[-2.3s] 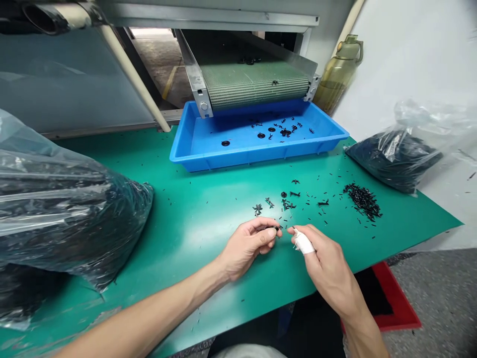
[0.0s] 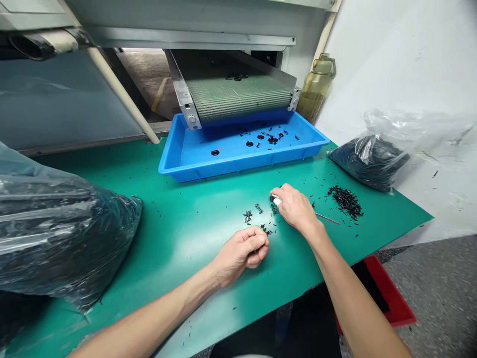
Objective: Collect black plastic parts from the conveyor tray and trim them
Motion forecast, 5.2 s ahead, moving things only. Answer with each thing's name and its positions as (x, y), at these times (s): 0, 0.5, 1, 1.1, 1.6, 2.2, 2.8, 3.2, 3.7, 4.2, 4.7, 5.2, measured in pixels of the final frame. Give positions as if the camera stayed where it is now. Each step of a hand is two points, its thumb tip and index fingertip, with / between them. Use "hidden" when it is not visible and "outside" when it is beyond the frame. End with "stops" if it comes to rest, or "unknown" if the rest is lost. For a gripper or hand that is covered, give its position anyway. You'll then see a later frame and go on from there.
thin metal trimming knife with white wrap: (317, 214) (271, 234) (330, 260) (328, 261) (325, 273) (296, 249) (275, 232) (320, 296) (321, 294) (323, 298) (325, 303) (327, 307)
small bunch of black plastic parts: (264, 241) (261, 235) (261, 241) (261, 241) (259, 245) (260, 242) (259, 243) (249, 239) (239, 257) hidden hidden hidden
left hand: (267, 235)/(264, 245) (265, 231)/(263, 242) (266, 231)/(265, 240) (267, 231)/(264, 240) (266, 230)/(262, 242) (262, 229)/(257, 240) (263, 229)/(267, 232) (252, 220)/(262, 228) (249, 233)/(243, 244) unknown
right hand: (286, 200)/(274, 198) (282, 241)/(265, 240) (286, 247)/(273, 249) (284, 246)/(272, 248) (278, 249)/(270, 248) (272, 251)/(261, 252) (283, 242)/(272, 236) (281, 243)/(272, 236) (283, 251)/(273, 238) (279, 252)/(271, 240) (278, 249)/(270, 238) (290, 269)/(270, 249)

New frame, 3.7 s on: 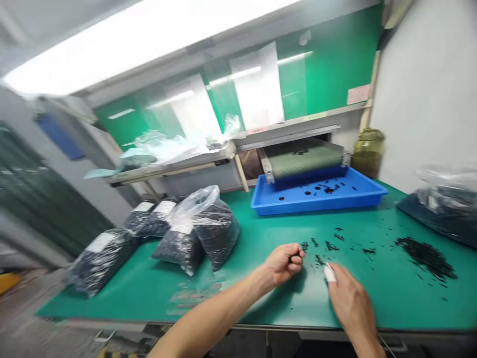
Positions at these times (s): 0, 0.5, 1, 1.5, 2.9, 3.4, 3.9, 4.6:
small bunch of black plastic parts: (294, 257) (188, 193) hidden hidden hidden hidden hidden hidden
black plastic trimming scraps: (325, 248) (325, 248) (325, 248) (325, 248) (382, 249) hidden hidden hidden
left hand: (301, 243)/(297, 249) (193, 175)/(198, 183) (201, 184)/(203, 186) (264, 240)/(271, 230) (381, 224)/(375, 219) (399, 241)/(384, 229) (396, 217)/(394, 212) (323, 214)/(330, 216)

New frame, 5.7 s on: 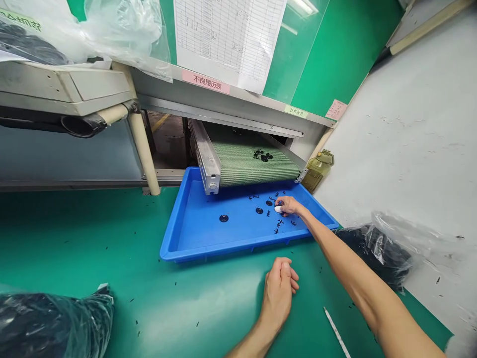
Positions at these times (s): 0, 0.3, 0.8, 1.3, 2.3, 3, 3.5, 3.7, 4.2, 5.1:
left hand: (287, 261)/(293, 266) (274, 250)/(282, 255) (268, 249)/(276, 250) (268, 251)/(279, 254) (274, 250)/(283, 254) (275, 247)/(283, 253) (273, 248)/(282, 253) (269, 247)/(281, 251) (271, 257)/(269, 254) (271, 248)/(277, 253)
right hand: (274, 210)/(275, 207) (275, 207)/(275, 205) (275, 234)/(269, 233) (258, 153)/(261, 151) (258, 156)/(257, 159) (258, 156)/(258, 161) (269, 148)/(265, 154) (281, 159)/(275, 169) (250, 268)/(260, 269) (261, 210)/(261, 205)

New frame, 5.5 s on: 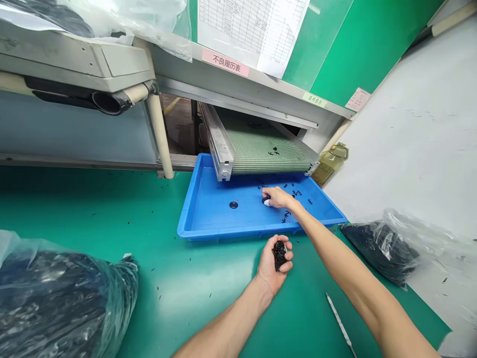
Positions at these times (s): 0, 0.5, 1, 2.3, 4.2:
right hand: (261, 200)/(263, 198) (288, 247)/(282, 252) (288, 195)/(289, 193) (275, 150)/(278, 151) (293, 151)/(285, 146)

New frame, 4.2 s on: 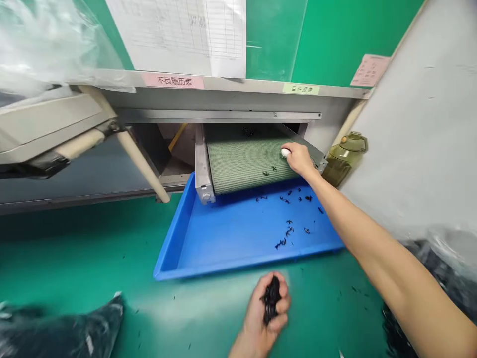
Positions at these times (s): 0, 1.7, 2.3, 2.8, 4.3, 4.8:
handful of round black plastic parts: (271, 298) (274, 302) (276, 307) (274, 311) hidden hidden
right hand: (290, 154)/(280, 149) (256, 136)/(256, 136) (264, 238)/(263, 241) (265, 314)/(266, 312) (262, 138)/(255, 137) (243, 135)/(241, 132)

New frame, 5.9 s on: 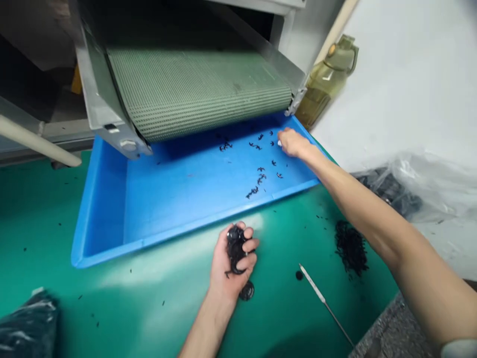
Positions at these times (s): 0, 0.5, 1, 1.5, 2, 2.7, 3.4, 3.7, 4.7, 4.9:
handful of round black plastic parts: (236, 248) (244, 238) (263, 278) (250, 287) stops
round black plastic disc: hidden hidden hidden hidden hidden hidden (287, 335) outside outside outside
left hand: (238, 227)/(242, 230) (248, 230)/(256, 235) (271, 295)/(271, 287) (246, 334)/(257, 302) outside outside outside outside outside outside
right hand: (281, 148)/(278, 146) (293, 278)/(276, 286) (304, 307)/(287, 296) (307, 311)/(303, 289) outside outside (282, 340)/(270, 329) outside (266, 317)/(250, 319) (259, 352)/(240, 335)

